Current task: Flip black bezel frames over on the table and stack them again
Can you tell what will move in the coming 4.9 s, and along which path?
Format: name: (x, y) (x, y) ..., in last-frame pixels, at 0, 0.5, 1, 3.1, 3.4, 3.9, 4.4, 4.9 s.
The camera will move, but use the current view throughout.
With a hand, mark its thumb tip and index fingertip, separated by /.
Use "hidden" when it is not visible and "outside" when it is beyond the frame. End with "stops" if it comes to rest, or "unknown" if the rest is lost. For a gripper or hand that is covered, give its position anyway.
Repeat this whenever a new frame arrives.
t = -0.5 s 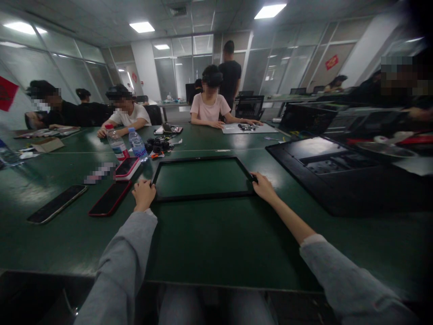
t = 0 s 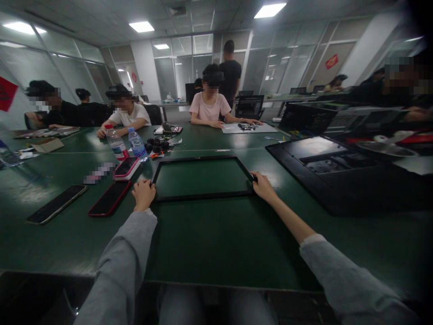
black bezel frame: (202, 178) (202, 177) (202, 177) (202, 177) (203, 174) (207, 155) (207, 158) (210, 165)
black monitor back cover: (341, 170) (341, 170) (341, 170) hidden hidden hidden (203, 170) (203, 170)
left hand: (153, 184)/(153, 181) (153, 185)/(152, 182) (153, 184)/(153, 182) (172, 200)/(165, 197) (172, 195)/(166, 192) (167, 187)/(162, 185) (167, 188)/(160, 185) (170, 192)/(164, 187)

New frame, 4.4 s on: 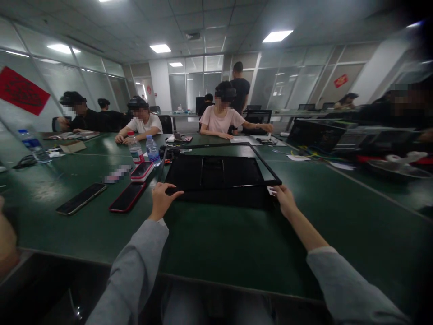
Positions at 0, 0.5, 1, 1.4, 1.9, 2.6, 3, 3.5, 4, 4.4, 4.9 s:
black bezel frame: (219, 166) (221, 173) (215, 177) stops
left hand: (181, 191)/(175, 187) (183, 195)/(177, 190) (182, 198)/(177, 194) (168, 184)/(163, 179) stops
right hand: (274, 180)/(271, 181) (269, 183)/(270, 176) (266, 189)/(267, 183) (264, 187)/(264, 181) (262, 184)/(263, 178) stops

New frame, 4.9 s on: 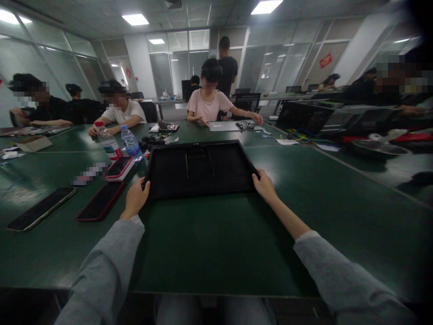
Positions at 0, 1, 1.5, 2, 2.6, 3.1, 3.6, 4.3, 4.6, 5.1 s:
left hand: (149, 182)/(145, 178) (171, 188)/(173, 176) (169, 185)/(171, 177) (162, 182)/(158, 171) (162, 182)/(158, 174) (162, 182)/(158, 174) (162, 183)/(158, 175) (195, 187)/(194, 177) (197, 187)/(197, 178) (191, 185)/(188, 175)
right hand: (253, 173)/(253, 168) (229, 183)/(225, 173) (229, 183)/(225, 176) (239, 177)/(243, 164) (239, 178)/(243, 167) (238, 178)/(243, 165) (233, 181)/(235, 168) (208, 184)/(210, 175) stops

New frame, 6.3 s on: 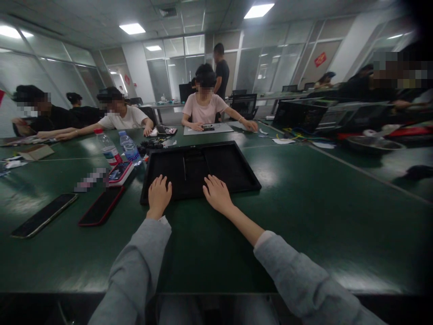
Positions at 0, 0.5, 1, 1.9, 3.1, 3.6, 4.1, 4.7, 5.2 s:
black bezel frame: (198, 170) (198, 170) (198, 170) (201, 178) (292, 157) hidden hidden (221, 158) (197, 167)
black monitor back cover: (198, 171) (198, 171) (198, 171) (199, 179) (291, 161) (303, 162) (328, 164) stops
left hand: (169, 183)/(167, 177) (169, 183)/(168, 177) (149, 185)/(143, 179) (142, 184)/(141, 187) (138, 184)/(144, 185) (139, 184)/(145, 185) (140, 184)/(145, 186) (145, 179)/(142, 178) (142, 178)/(142, 186)
right hand: (204, 186)/(205, 178) (204, 186)/(205, 178) (226, 178)/(229, 168) (252, 187)/(254, 178) (317, 176)/(339, 167) unknown

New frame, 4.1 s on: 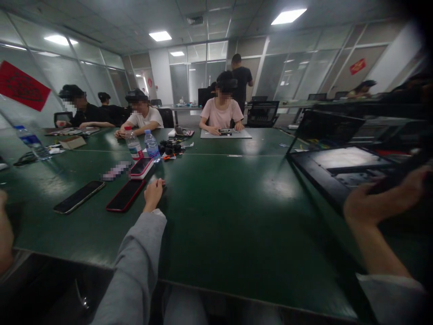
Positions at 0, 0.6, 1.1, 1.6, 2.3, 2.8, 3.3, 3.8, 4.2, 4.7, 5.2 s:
black bezel frame: hidden (241, 163) (216, 170) (212, 158) (215, 163) stops

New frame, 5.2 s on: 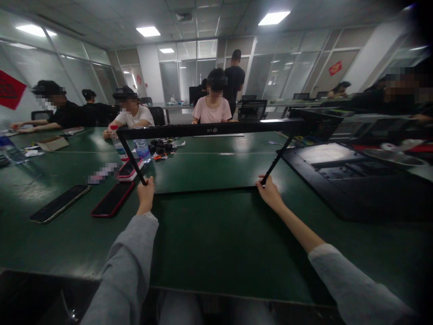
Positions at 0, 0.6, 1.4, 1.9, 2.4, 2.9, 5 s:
black bezel frame: (207, 160) (205, 171) (207, 178) (206, 180) (206, 179) (206, 180) (204, 149)
black monitor back cover: (349, 175) (349, 175) (349, 175) (349, 175) (349, 175) (349, 175) (337, 175)
right hand: (258, 182)/(259, 177) (259, 181)/(260, 176) (260, 184)/(259, 180) (259, 186)/(257, 183) (259, 186)/(258, 182) (259, 185)/(258, 183) (320, 208)/(375, 212)

